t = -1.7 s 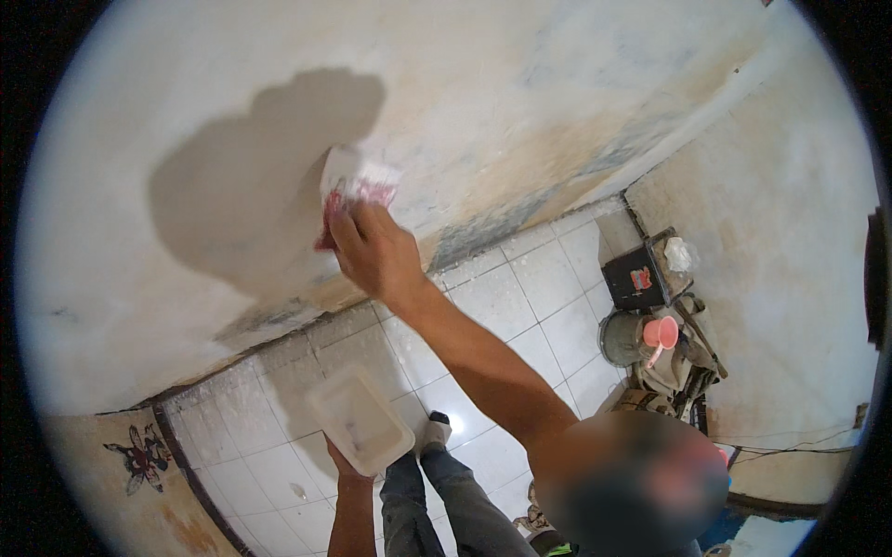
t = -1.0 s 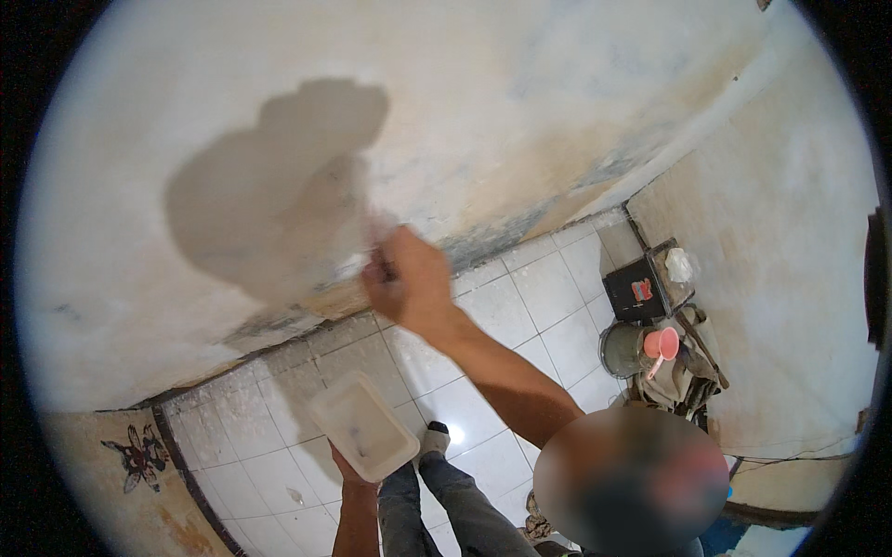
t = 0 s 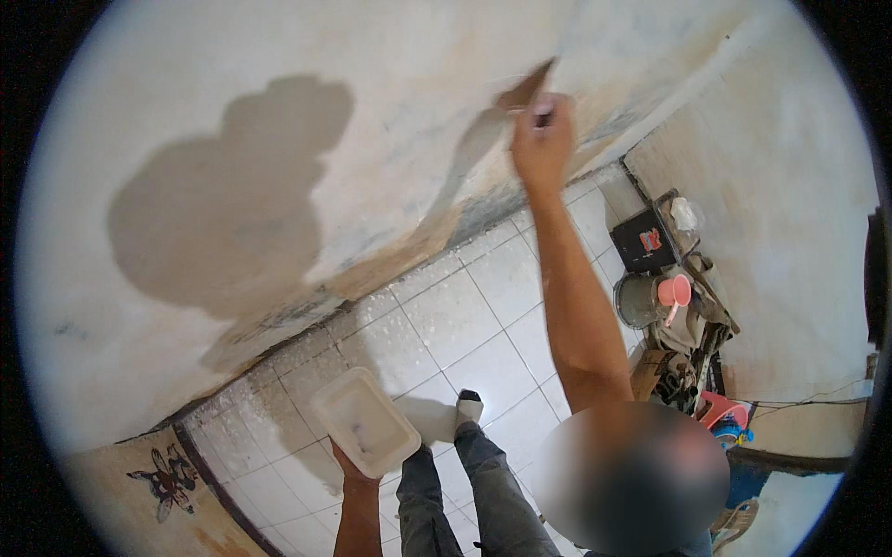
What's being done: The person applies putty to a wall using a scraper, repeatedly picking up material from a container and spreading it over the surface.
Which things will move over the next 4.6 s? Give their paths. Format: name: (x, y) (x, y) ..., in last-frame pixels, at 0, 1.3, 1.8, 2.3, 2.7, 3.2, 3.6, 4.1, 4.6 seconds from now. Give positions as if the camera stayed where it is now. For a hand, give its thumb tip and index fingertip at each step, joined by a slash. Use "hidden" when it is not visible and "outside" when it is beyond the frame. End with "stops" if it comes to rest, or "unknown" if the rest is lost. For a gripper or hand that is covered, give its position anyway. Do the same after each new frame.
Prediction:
red putty-smeared scraper: (538, 100) (358, 203) (469, 170) (519, 168) (321, 247) (365, 219) (427, 262) (385, 278) (399, 284)
white rectangular plastic container: (365, 422) (354, 426) (350, 427) (348, 425) (352, 428) (347, 444) (341, 446) (343, 446) (335, 455)
left hand: (329, 425)/(349, 402) (323, 429)/(341, 408) (318, 432)/(335, 410) (315, 430)/(332, 407) (318, 432)/(337, 409) (310, 444)/(332, 424) (309, 450)/(328, 431) (310, 451)/(328, 432) (307, 460)/(321, 441)
right hand: (524, 109)/(533, 106) (353, 233)/(358, 226) (454, 172)/(460, 170) (514, 169)/(517, 163) (332, 269)/(340, 259) (356, 238)/(367, 224) (422, 257)/(426, 252) (379, 283)/(384, 278) (392, 279)/(397, 273)

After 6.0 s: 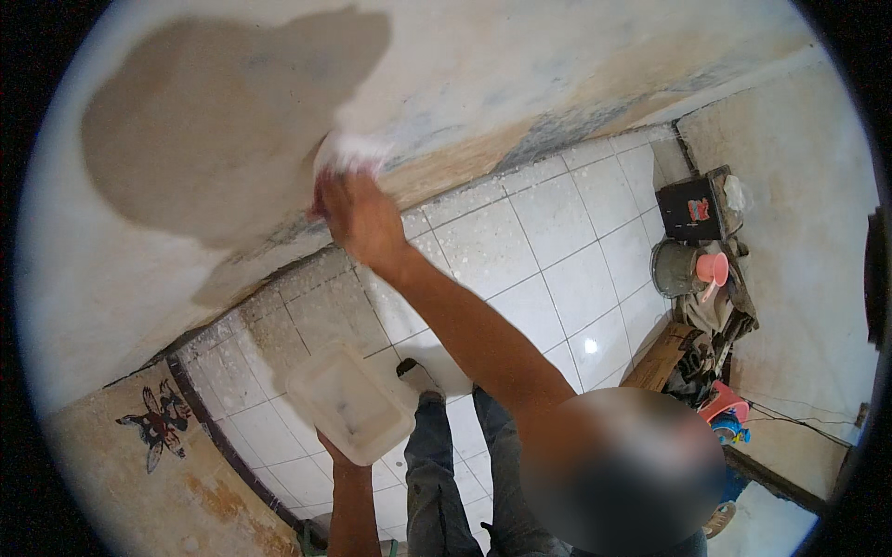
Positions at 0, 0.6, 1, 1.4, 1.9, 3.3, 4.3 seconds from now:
red putty-smeared scraper: (346, 164) (341, 168) (532, 162) (396, 197) (545, 100) (551, 160) (474, 211)
white rectangular plastic container: (351, 402) (355, 404) (373, 395) (378, 387) (407, 361) (429, 348) (417, 372)
left hand: (316, 406)/(338, 381) (316, 409)/(338, 384) (332, 398)/(354, 372) (342, 389)/(361, 365) (369, 364)/(386, 340) (383, 356)/(403, 328) (375, 382)/(396, 357)
right hand: (345, 198)/(345, 186) (336, 203)/(343, 190) (547, 149)/(540, 147) (426, 217)/(432, 211) (533, 115)/(542, 122) (539, 160)/(536, 160) (470, 222)/(473, 223)

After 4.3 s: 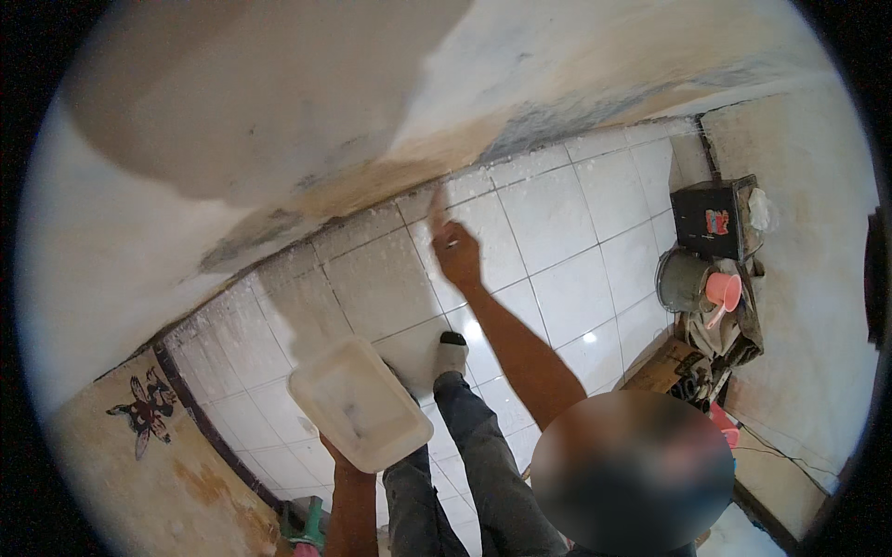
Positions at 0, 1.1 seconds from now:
red putty-smeared scraper: (439, 217) (415, 210)
right hand: (433, 231)/(437, 231) (411, 225)/(419, 226)

